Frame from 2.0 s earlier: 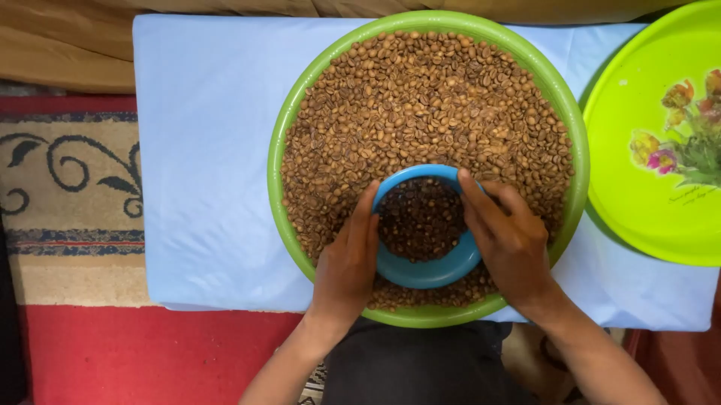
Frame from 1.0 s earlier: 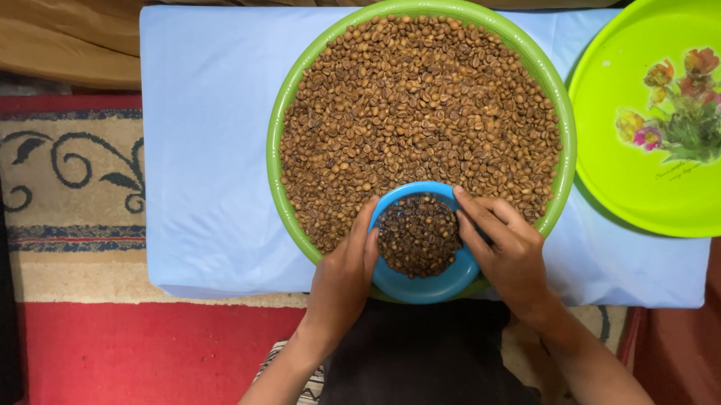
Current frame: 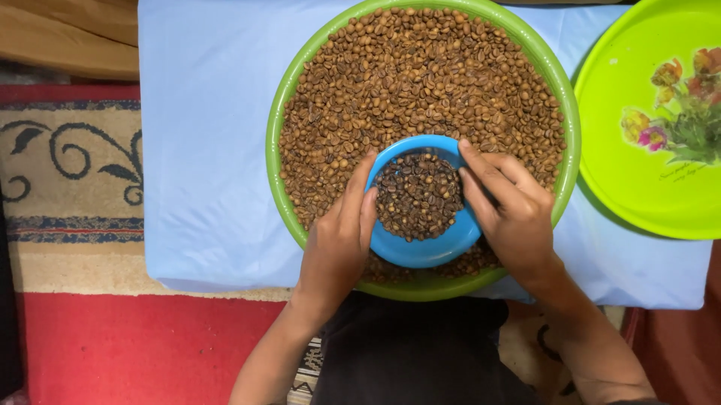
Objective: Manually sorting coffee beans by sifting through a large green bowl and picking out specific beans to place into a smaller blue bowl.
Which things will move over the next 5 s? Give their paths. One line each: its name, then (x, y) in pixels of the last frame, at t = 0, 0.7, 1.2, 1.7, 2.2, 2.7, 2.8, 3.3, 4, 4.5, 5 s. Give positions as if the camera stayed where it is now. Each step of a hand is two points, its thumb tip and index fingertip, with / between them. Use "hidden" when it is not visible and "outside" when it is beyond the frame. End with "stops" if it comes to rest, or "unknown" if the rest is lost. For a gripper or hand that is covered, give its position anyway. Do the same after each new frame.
small blue bowl: (424, 201) (425, 243) (420, 248) stops
left hand: (375, 195)/(376, 148) (387, 235)/(373, 189) (325, 210)/(311, 172) (358, 172)/(331, 115) (411, 137)/(396, 65) (378, 163)/(400, 140) (366, 169)/(383, 143) (350, 165)/(389, 127) (363, 70)/(363, 53) (382, 49)/(370, 16) (379, 71)/(376, 54)
right hand: (466, 170)/(458, 145) (461, 215)/(468, 189) (534, 196)/(547, 163) (474, 173)/(502, 104) (418, 156)/(430, 67) (464, 153)/(442, 132) (475, 157)/(460, 134) (477, 140)/(473, 116) (438, 76)/(445, 47) (414, 66)/(425, 24) (415, 82)/(414, 54)

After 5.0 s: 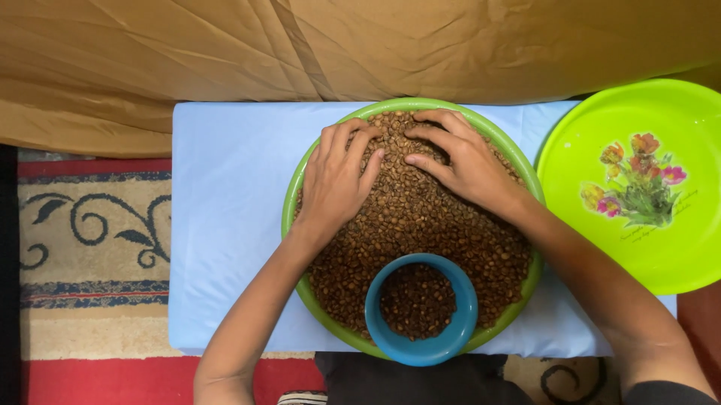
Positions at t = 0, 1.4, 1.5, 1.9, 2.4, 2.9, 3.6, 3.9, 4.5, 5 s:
left hand: (380, 151)/(376, 137) (405, 215)/(381, 169) (405, 209)/(394, 165) (384, 223)/(406, 194) (383, 226)/(395, 201) (389, 226)/(395, 210) (393, 232)/(392, 228) (390, 234)/(397, 223) stops
right hand: (410, 159)/(408, 137) (416, 222)/(423, 152) (415, 222)/(415, 159) (454, 220)/(433, 196) (446, 226)/(443, 215) (437, 225)/(436, 210) (449, 220)/(449, 214) (478, 226)/(472, 213) (432, 279)/(427, 270) (448, 221)/(445, 207)

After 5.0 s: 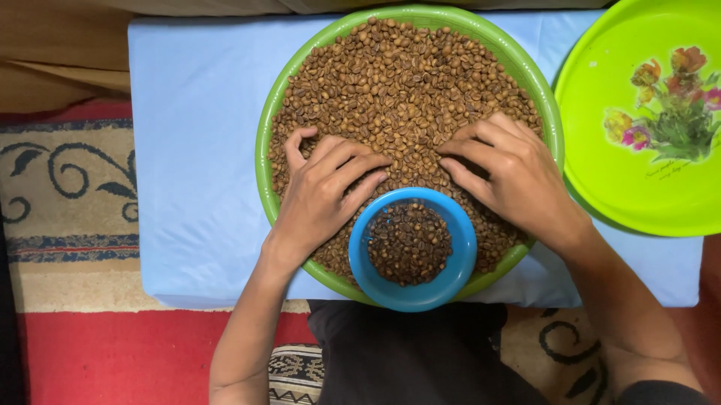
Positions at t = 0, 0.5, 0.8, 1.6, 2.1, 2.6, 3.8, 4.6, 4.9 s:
left hand: (384, 178)/(386, 163) (382, 177)/(385, 165) (392, 181)/(396, 169) (381, 203)/(383, 192) (378, 192)/(383, 178) (417, 178)/(422, 141) (390, 138)/(390, 126) (387, 160)/(392, 154) (391, 221)/(397, 215)
right hand: (447, 164)/(444, 148) (432, 152)/(433, 138) (439, 164)/(436, 150) (408, 227)/(399, 211) (470, 173)/(474, 164) (444, 180)/(441, 134) (430, 157)/(433, 136) (442, 158)/(444, 139) (457, 145)/(454, 129)

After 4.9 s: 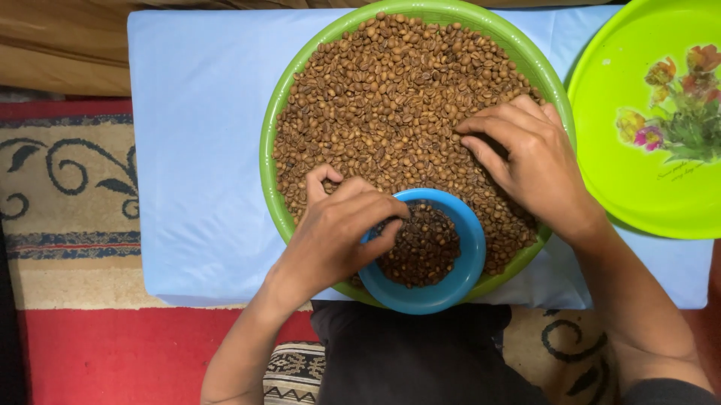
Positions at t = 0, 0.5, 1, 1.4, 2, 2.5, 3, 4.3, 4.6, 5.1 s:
left hand: (396, 221)/(402, 216) (395, 241)/(399, 233) (414, 223)/(412, 206) (382, 159)/(385, 142) (378, 150)/(381, 135) (384, 153)/(381, 140) (377, 174)/(380, 168) (402, 233)/(404, 227) (386, 211)/(389, 205) (411, 179)/(427, 171)
right hand: (464, 144)/(461, 127) (442, 158)/(440, 137) (444, 152)/(445, 137) (452, 165)/(448, 149) (432, 238)/(409, 225) (425, 187)/(424, 171) (414, 152)/(407, 127) (414, 153)/(415, 132) (434, 160)/(433, 148) (442, 228)/(436, 219)

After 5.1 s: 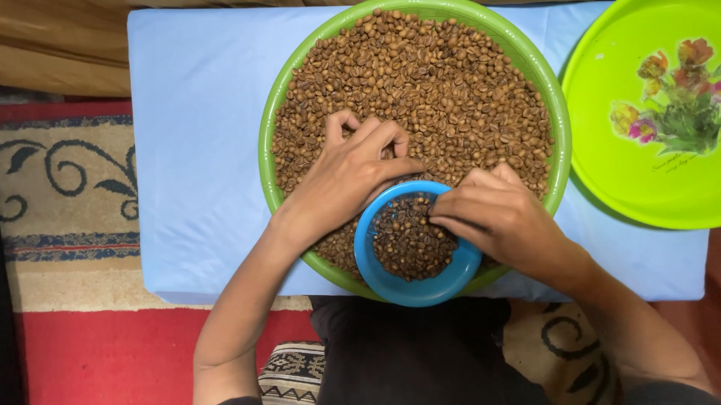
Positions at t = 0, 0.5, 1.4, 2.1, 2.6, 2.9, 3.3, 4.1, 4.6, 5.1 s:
left hand: (406, 176)/(423, 168) (423, 182)/(426, 167) (403, 222)/(401, 218) (404, 242)/(399, 227) (378, 163)/(379, 134) (379, 165)/(362, 154) (365, 138)/(363, 114) (359, 141)/(358, 116) (342, 123)/(344, 103) (342, 108)/(344, 92)
right hand: (437, 224)/(431, 215) (439, 238)/(434, 230) (456, 169)/(459, 155) (419, 129)/(424, 109) (420, 162)/(418, 139) (441, 170)/(450, 142) (403, 123)/(404, 102) (424, 172)/(420, 155) (434, 240)/(408, 227) (437, 208)/(438, 200)

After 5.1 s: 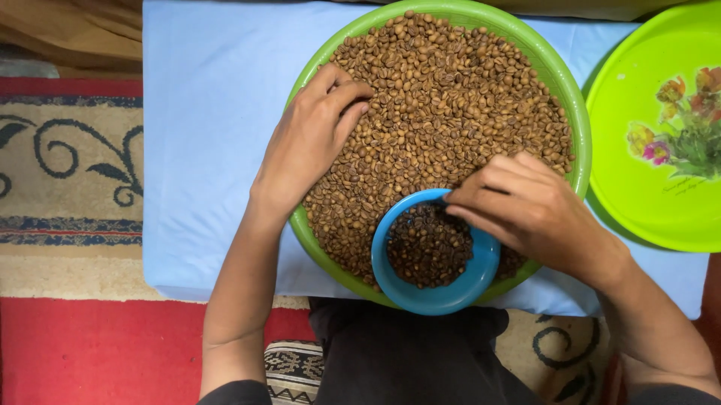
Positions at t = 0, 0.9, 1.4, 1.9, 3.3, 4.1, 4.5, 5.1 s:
left hand: (364, 107)/(366, 91) (386, 137)/(386, 125) (375, 142)/(383, 122) (403, 184)/(409, 147) (405, 160)/(410, 148) (381, 148)/(391, 127) (379, 144)/(392, 124) (407, 162)/(421, 148)
right hand: (454, 211)/(455, 204) (437, 154)/(437, 141) (410, 179)/(403, 137) (483, 175)/(478, 159) (470, 174)/(445, 157) (428, 167)/(423, 148) (424, 160)/(423, 146) (439, 234)/(430, 220)

